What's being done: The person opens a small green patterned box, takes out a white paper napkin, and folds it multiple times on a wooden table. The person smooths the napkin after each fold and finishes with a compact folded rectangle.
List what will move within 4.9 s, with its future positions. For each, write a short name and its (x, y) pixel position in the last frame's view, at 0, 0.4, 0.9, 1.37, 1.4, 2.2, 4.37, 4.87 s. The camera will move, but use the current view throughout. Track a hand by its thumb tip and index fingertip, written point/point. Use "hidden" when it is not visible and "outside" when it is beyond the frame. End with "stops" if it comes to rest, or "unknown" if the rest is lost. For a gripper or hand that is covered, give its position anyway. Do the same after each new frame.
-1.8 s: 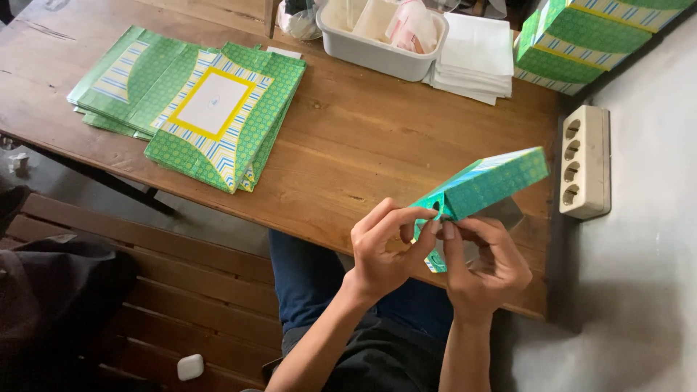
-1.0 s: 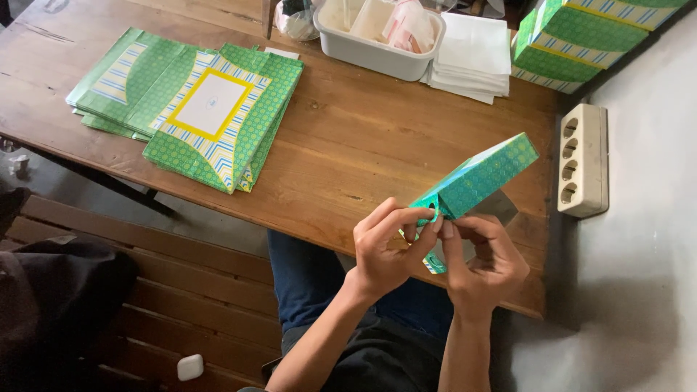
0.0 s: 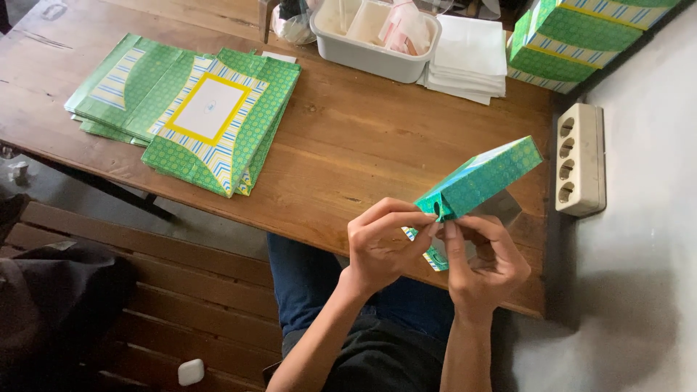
green patterned cardboard box: (472, 200) (471, 200) (470, 203) (480, 211) (480, 208) (482, 222) (497, 130) (559, 156)
left hand: (434, 221)/(433, 217) (434, 224)/(433, 221) (421, 220)/(430, 221) (437, 228)/(436, 222) (437, 226)/(436, 218) (440, 177)/(440, 175) (454, 113)/(451, 94) (469, 61)/(471, 54)
right hand: (449, 220)/(456, 216) (453, 220)/(460, 220) (447, 219)/(453, 222) (449, 230)/(444, 222) (448, 231)/(441, 219) (541, 237)/(601, 207) unknown

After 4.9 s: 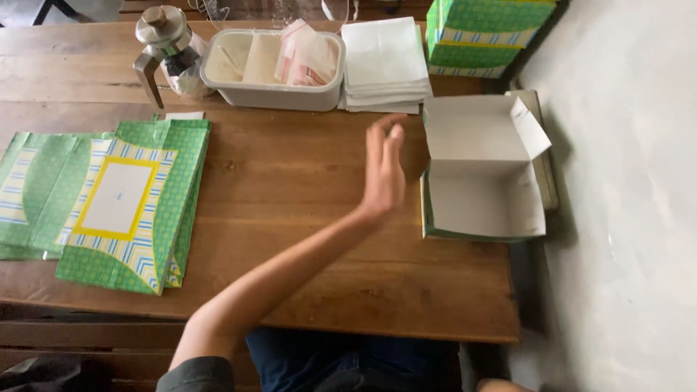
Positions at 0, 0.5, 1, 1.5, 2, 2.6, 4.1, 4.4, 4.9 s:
white paper napkin: (382, 51) (382, 51) (413, 45) (354, 81) (358, 133) (345, 208) (314, 335) (300, 357) (309, 353)
left hand: (401, 132)/(404, 117) (407, 98)/(415, 94) (413, 102)/(419, 99) (385, 109)/(390, 100) (359, 184)/(364, 176) (364, 185)/(366, 181) (300, 215)/(308, 211) (308, 234)/(311, 219) (308, 222)/(309, 209)

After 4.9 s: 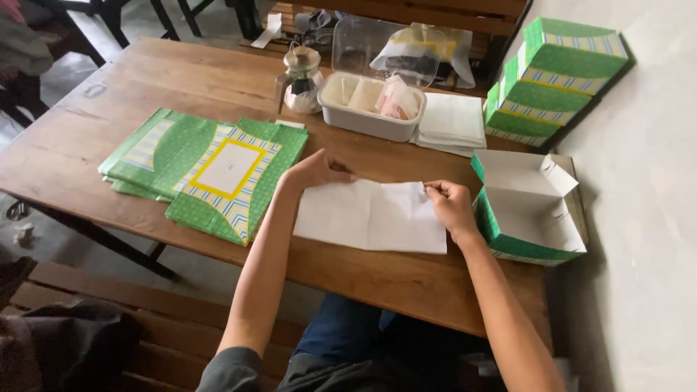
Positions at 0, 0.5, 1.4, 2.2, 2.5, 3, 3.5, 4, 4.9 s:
white paper napkin: (370, 216) (380, 234) (372, 230) (360, 203) (363, 220) (363, 225) (367, 224) (386, 231) (382, 230)
left hand: (357, 180)/(357, 174) (366, 209)/(364, 203) (360, 193)/(362, 188) (325, 170)/(326, 162) (318, 168)/(320, 159) (326, 169)/(324, 160) (369, 237)/(366, 210) (373, 264)/(375, 213) (370, 264)/(362, 218)
right hand: (427, 187)/(423, 187) (420, 195)/(419, 190) (423, 186)/(416, 183) (447, 211)/(439, 226) (450, 209)/(442, 226) (427, 199)/(425, 214) (396, 224)/(391, 204) (388, 277)/(415, 248) (380, 260)/(403, 234)

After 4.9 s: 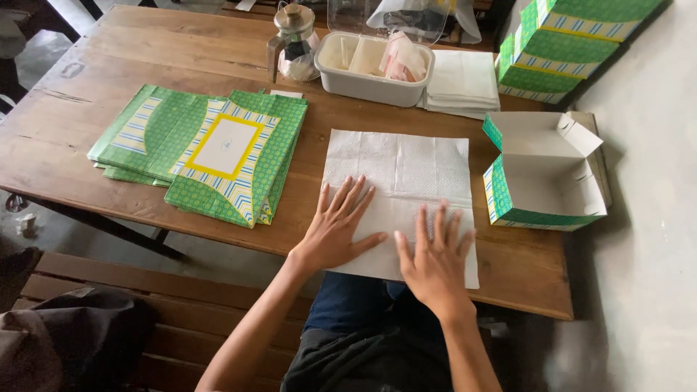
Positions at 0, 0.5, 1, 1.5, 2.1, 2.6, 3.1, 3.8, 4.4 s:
left hand: (385, 238)/(374, 190) (375, 246)/(372, 188) (370, 245)/(355, 192) (370, 246)/(340, 183) (393, 223)/(385, 187) (365, 225)/(357, 179) (370, 221)/(358, 177) (451, 219)/(436, 177) (376, 171)/(358, 136)
right hand: (396, 233)/(418, 205) (365, 222)/(388, 197) (412, 236)/(437, 208) (414, 240)/(438, 210) (413, 239)/(436, 209) (351, 212)/(374, 185) (386, 205)/(404, 182) (430, 217)/(450, 187) (428, 209)/(448, 188)

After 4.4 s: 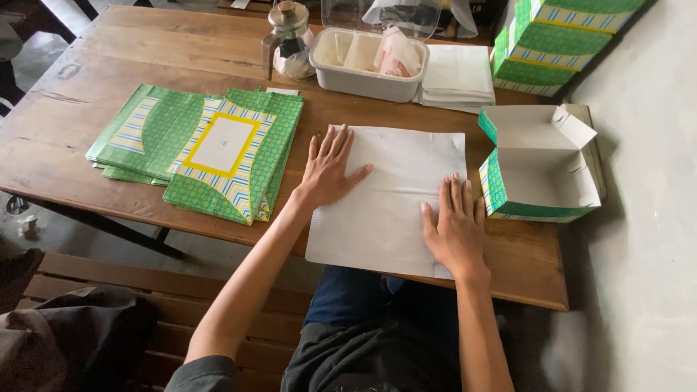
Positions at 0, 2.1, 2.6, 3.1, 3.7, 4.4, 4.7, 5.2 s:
white paper napkin: (391, 196) (391, 196) (391, 196) (384, 205) (379, 191) (381, 182) (381, 177) (382, 173)
left hand: (371, 167)/(353, 132) (349, 190)/(340, 156) (314, 269)/(321, 248) (300, 263)/(307, 258) (303, 219)/(306, 212) (308, 183)/(308, 177) (309, 170)/(308, 164) (315, 157)/(313, 151)
right hand: (423, 204)/(443, 182) (514, 300)/(512, 294) (441, 293)/(438, 268) (450, 292)/(444, 284) (458, 225)/(458, 220) (457, 194)/(458, 175) (447, 178)/(445, 162) (451, 166)/(447, 153)

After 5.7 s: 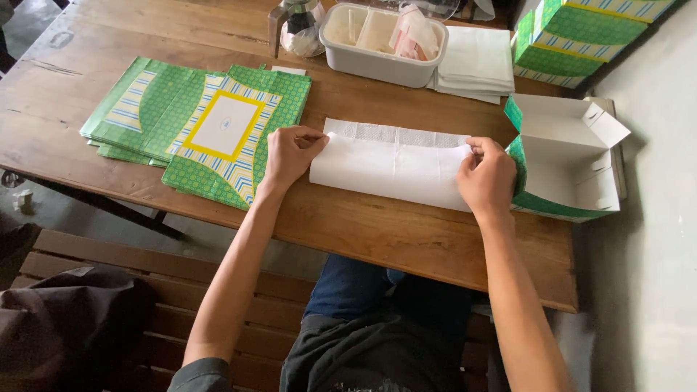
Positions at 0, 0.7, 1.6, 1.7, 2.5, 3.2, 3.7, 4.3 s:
white paper napkin: (393, 164) (392, 163) (398, 166) (398, 166) (396, 167) (396, 167) (396, 168) (398, 198)
left hand: (321, 140)/(324, 135) (322, 139)/(322, 134) (397, 153)/(388, 129) (399, 157)/(388, 131) (391, 160)/(387, 133) (386, 161)/(386, 133) (386, 162)/(385, 133) (388, 191)/(390, 159)
right hand: (471, 157)/(468, 145) (374, 193)/(384, 161) (370, 204)/(387, 170) (371, 205)/(388, 171) (372, 203)/(388, 172) (372, 200)/(391, 166) (371, 200)/(392, 166) (374, 241)/(397, 204)

